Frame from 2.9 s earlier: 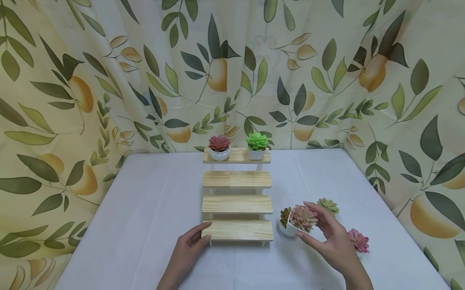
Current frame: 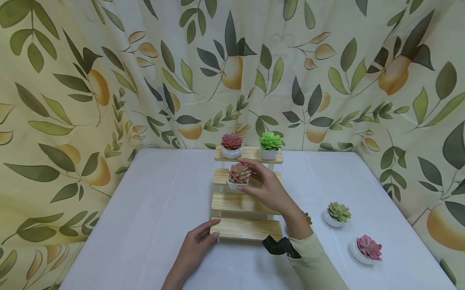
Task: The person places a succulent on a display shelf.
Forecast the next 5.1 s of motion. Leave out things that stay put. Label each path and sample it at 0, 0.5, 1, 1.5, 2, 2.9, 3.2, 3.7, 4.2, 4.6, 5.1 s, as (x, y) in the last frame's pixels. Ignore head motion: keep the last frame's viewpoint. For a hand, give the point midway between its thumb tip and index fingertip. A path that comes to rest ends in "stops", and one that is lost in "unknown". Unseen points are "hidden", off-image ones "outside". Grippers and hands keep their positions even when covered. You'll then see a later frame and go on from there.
right hand: (247, 173) (240, 170) (239, 169) (243, 169) (269, 179) (308, 211) (313, 220) (315, 222) (308, 222) (304, 221) (301, 220)

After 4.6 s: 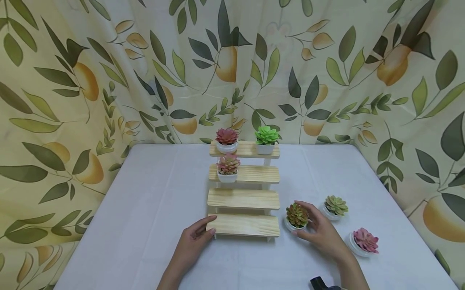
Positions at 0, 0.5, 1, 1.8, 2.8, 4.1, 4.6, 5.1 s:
olive-brown succulent in round white pot: (296, 217) (295, 217) (302, 209) (299, 192) (276, 172) (266, 169) stops
right hand: (301, 216) (298, 215) (305, 208) (303, 190) (281, 172) (271, 168) (277, 170) (296, 187)

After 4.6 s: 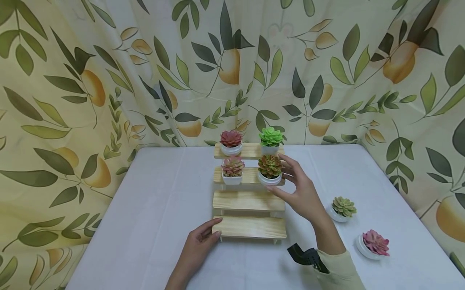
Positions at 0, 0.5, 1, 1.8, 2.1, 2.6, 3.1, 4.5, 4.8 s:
bright pink succulent in round white pot: (373, 244) (373, 244) (373, 244) (373, 244) (373, 244) (373, 244) (371, 244) (328, 214) (315, 208)
right hand: (282, 172) (301, 189) (329, 208) (383, 232) (383, 236) (380, 240) (377, 240) (330, 212) (315, 206)

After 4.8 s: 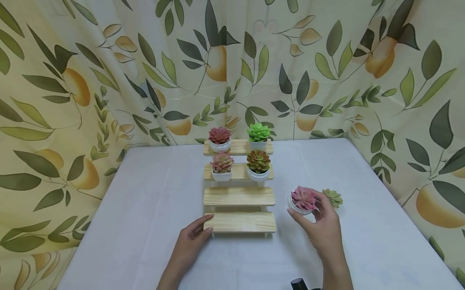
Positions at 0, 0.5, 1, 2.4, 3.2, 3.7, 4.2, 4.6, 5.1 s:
bright pink succulent in round white pot: (302, 201) (282, 199) (254, 196) (224, 195) stops
right hand: (303, 199) (284, 197) (257, 195) (229, 195) (234, 197) (253, 200) (274, 202) (297, 205) (330, 217)

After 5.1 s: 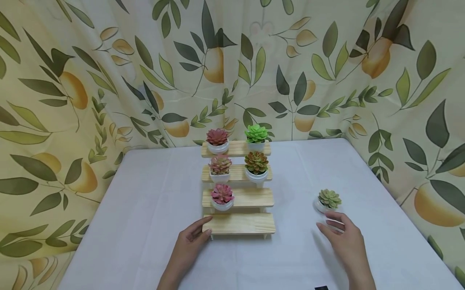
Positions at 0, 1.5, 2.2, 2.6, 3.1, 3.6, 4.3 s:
pale green succulent in round white pot: (328, 201) (328, 201) (327, 200) (325, 199) (311, 193) (294, 192) (262, 194)
right hand: (328, 217) (339, 204) (335, 203) (332, 201) (317, 196) (298, 194) (270, 196)

